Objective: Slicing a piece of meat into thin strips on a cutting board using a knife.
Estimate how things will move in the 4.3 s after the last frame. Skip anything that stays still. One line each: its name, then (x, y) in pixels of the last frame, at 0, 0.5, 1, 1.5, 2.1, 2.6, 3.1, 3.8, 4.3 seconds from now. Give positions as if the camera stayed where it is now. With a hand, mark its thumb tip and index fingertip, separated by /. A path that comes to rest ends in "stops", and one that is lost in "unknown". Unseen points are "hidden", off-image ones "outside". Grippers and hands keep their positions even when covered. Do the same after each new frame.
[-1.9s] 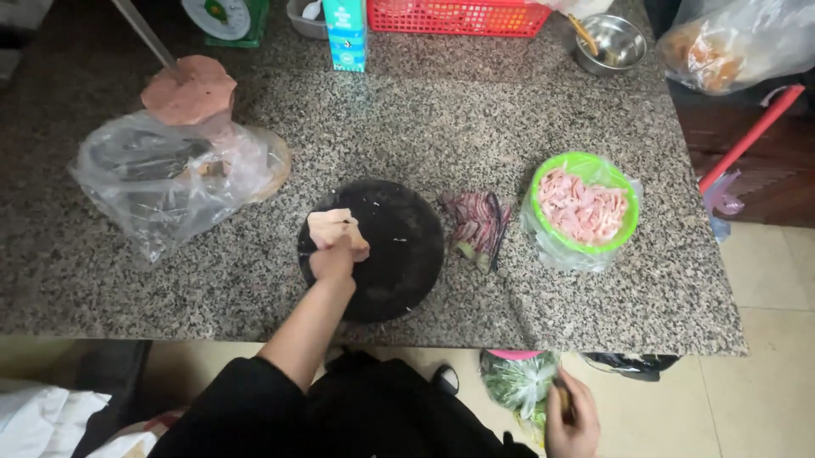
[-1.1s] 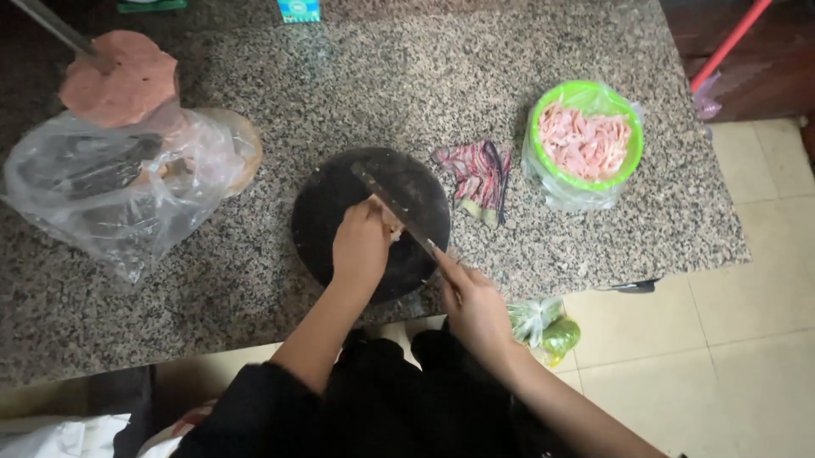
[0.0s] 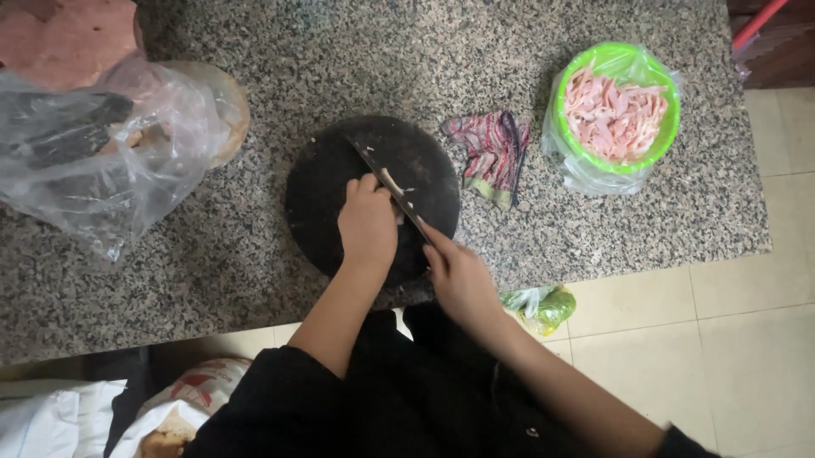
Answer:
large kitchen knife with wooden handle: (402, 204) (413, 221) (411, 221) (396, 201) (393, 195) (393, 204) (394, 197) (412, 226) (395, 200)
left hand: (396, 199)/(391, 200) (390, 199)/(388, 209) (386, 202)/(387, 211) (390, 197)/(389, 205) (389, 199)/(387, 208) (395, 196)/(387, 203) (387, 199)/(384, 205) (384, 204)/(380, 210) (385, 204)/(379, 212)
right hand: (427, 250)/(421, 224) (435, 264)/(425, 236) (427, 270)/(417, 239) (416, 247)/(409, 221) (415, 238)/(407, 214) (417, 249)/(410, 223) (412, 239)/(406, 216) (433, 266)/(423, 241) (421, 242)/(412, 221)

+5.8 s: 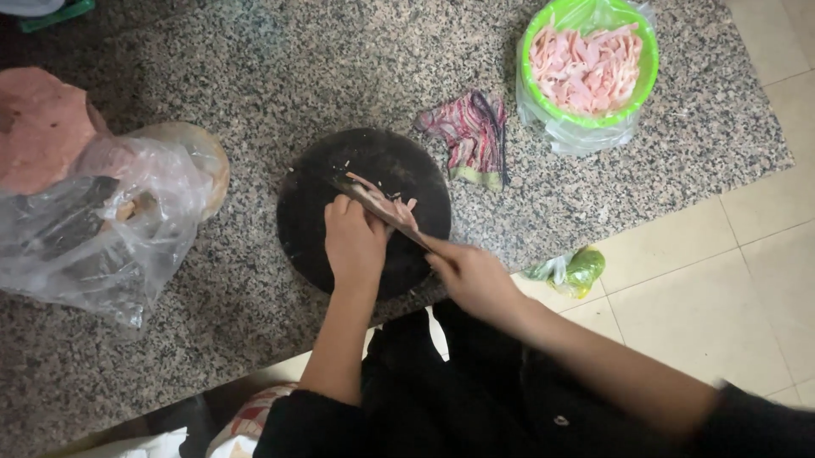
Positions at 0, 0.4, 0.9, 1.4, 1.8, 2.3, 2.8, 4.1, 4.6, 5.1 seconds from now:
large kitchen knife with wooden handle: (404, 229) (420, 243) (415, 243) (399, 234) (364, 211) (381, 221) (405, 242) (401, 247) (397, 240) (373, 282)
pale pink chunk of meat: (386, 229) (385, 231) (381, 231) (384, 235) (385, 233) (386, 230) (385, 230) (350, 223) (352, 217) (351, 241)
left hand: (374, 217)/(369, 220) (373, 218)/(367, 221) (375, 219)/(371, 220) (374, 219)/(367, 219) (372, 218)/(364, 223) (371, 219)/(368, 219) (373, 217)/(368, 219) (348, 251)/(330, 203) (359, 244)/(359, 234) (350, 240)/(351, 231)
right hand: (426, 257)/(418, 237) (446, 276)/(433, 252) (443, 276)/(430, 253) (433, 267)/(420, 246) (394, 238)/(386, 221) (405, 250)/(398, 231) (433, 279)/(423, 256) (423, 295)/(418, 273) (398, 282)/(402, 262) (380, 329)/(384, 306)

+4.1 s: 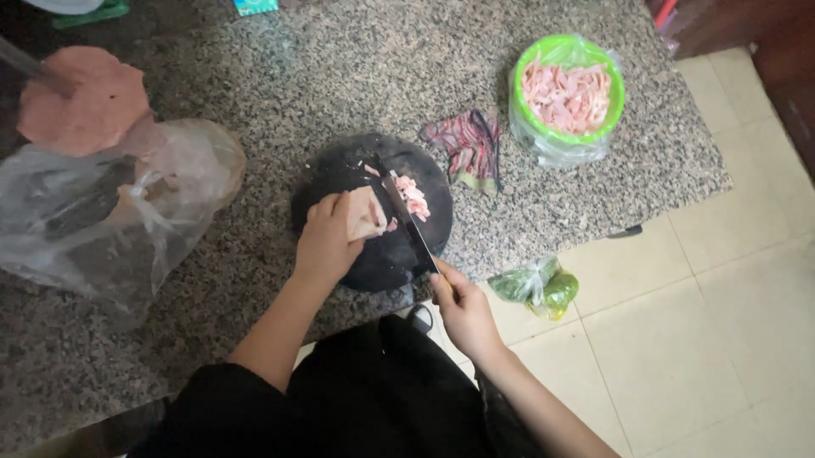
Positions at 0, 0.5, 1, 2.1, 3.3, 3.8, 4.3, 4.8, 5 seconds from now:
large kitchen knife with wooden handle: (414, 233) (410, 227) (388, 262) (391, 248) (382, 238) (389, 252) (375, 223) (364, 193) (381, 239)
bunch of thin meat strips: (411, 196) (410, 179) (407, 171) stops
left hand: (360, 239)/(346, 194) (373, 232)/(372, 222) (365, 227)/(367, 219) (361, 222)/(361, 219) (360, 227)/(361, 217) (359, 225)/(354, 220) (358, 227)/(356, 217) stops
right hand: (433, 277)/(428, 258) (412, 263)/(414, 248) (395, 304)/(398, 285) (396, 292)/(403, 272) (386, 270)/(388, 255) (396, 296)/(399, 273) (385, 261)/(384, 245) (374, 232)/(374, 215) (389, 271)/(387, 256)

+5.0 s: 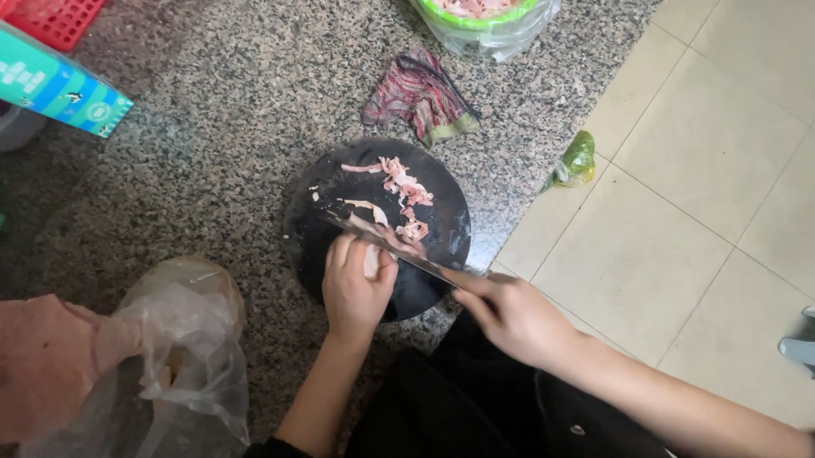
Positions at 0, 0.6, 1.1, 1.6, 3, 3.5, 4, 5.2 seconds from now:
large kitchen knife with wooden handle: (416, 261) (403, 255) (376, 237) (388, 241) (370, 237) (426, 269) (409, 259) (421, 253)
left hand: (383, 256)/(373, 246) (383, 256)/(372, 248) (382, 256)/(373, 248) (381, 254)/(375, 248) (379, 255)/(372, 251) (377, 256)/(371, 252) (378, 256)/(373, 251) (396, 247)/(407, 242)
right hand: (449, 288)/(434, 271) (434, 281)/(419, 265) (404, 264)/(390, 249) (416, 270)/(404, 253) (407, 264)/(393, 247) (458, 295)/(442, 280) (442, 288)/(429, 274) (444, 287)/(441, 264)

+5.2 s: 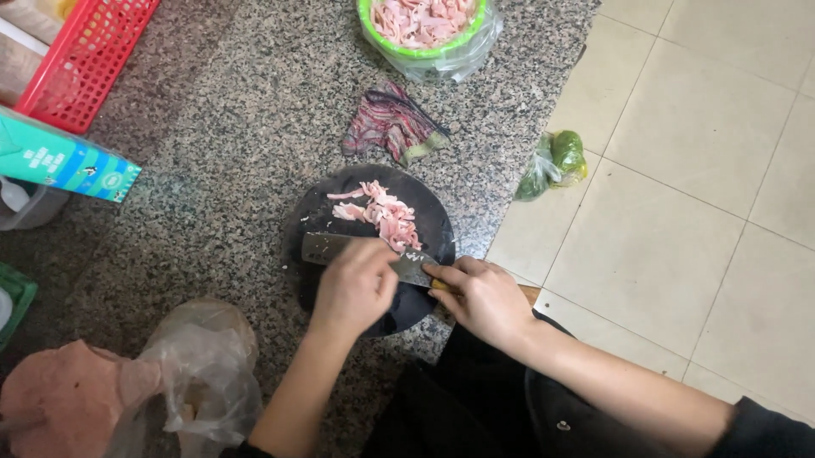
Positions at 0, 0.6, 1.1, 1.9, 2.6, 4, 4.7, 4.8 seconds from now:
large kitchen knife with wooden handle: (410, 266) (438, 237) (456, 220) (458, 206) (477, 13) (504, 222) (588, 203) (581, 214)
bunch of thin meat strips: (386, 216) (386, 216) (390, 219) (397, 151) (417, 20) hidden hidden hidden
left hand: (385, 263)/(395, 257) (336, 242)/(300, 207) (357, 230)/(356, 206) (421, 183)/(379, 122) (431, 83)/(437, 55) (380, 239)/(373, 238) (431, 89)/(433, 77) (418, 118)/(418, 94)
right hand: (435, 295)/(430, 274) (474, 267)/(467, 261) (484, 224)/(479, 246) (478, 215)/(485, 241) (492, 65)/(494, 43) (531, 268)/(525, 239) (594, 258)/(598, 230) (586, 264)/(589, 235)

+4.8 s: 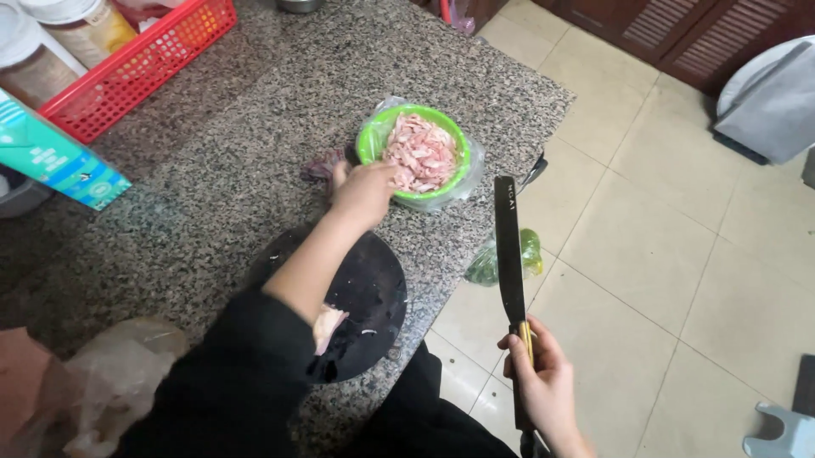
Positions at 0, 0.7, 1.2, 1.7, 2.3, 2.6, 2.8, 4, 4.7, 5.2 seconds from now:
large kitchen knife with wooden handle: (513, 295) (394, 287) (355, 298) (374, 321) (361, 304) (326, 270) (338, 280) (333, 275) (342, 288) (341, 285)
pale pink chunk of meat: (327, 326) (316, 303) (328, 287) (323, 280) (318, 287) stops
left hand: (391, 192)/(394, 173) (321, 330)/(308, 301) (324, 285)/(324, 286) (321, 284)/(318, 290) (326, 288)/(325, 281) stops
right hand: (513, 340)/(519, 315) (411, 333)/(410, 305) (381, 339)/(377, 313) (403, 363)/(398, 335) (383, 334)/(380, 319) (344, 296)/(341, 284) (360, 306)/(354, 294) (353, 296)/(348, 284) (365, 318)/(360, 303) (363, 311)/(358, 298)

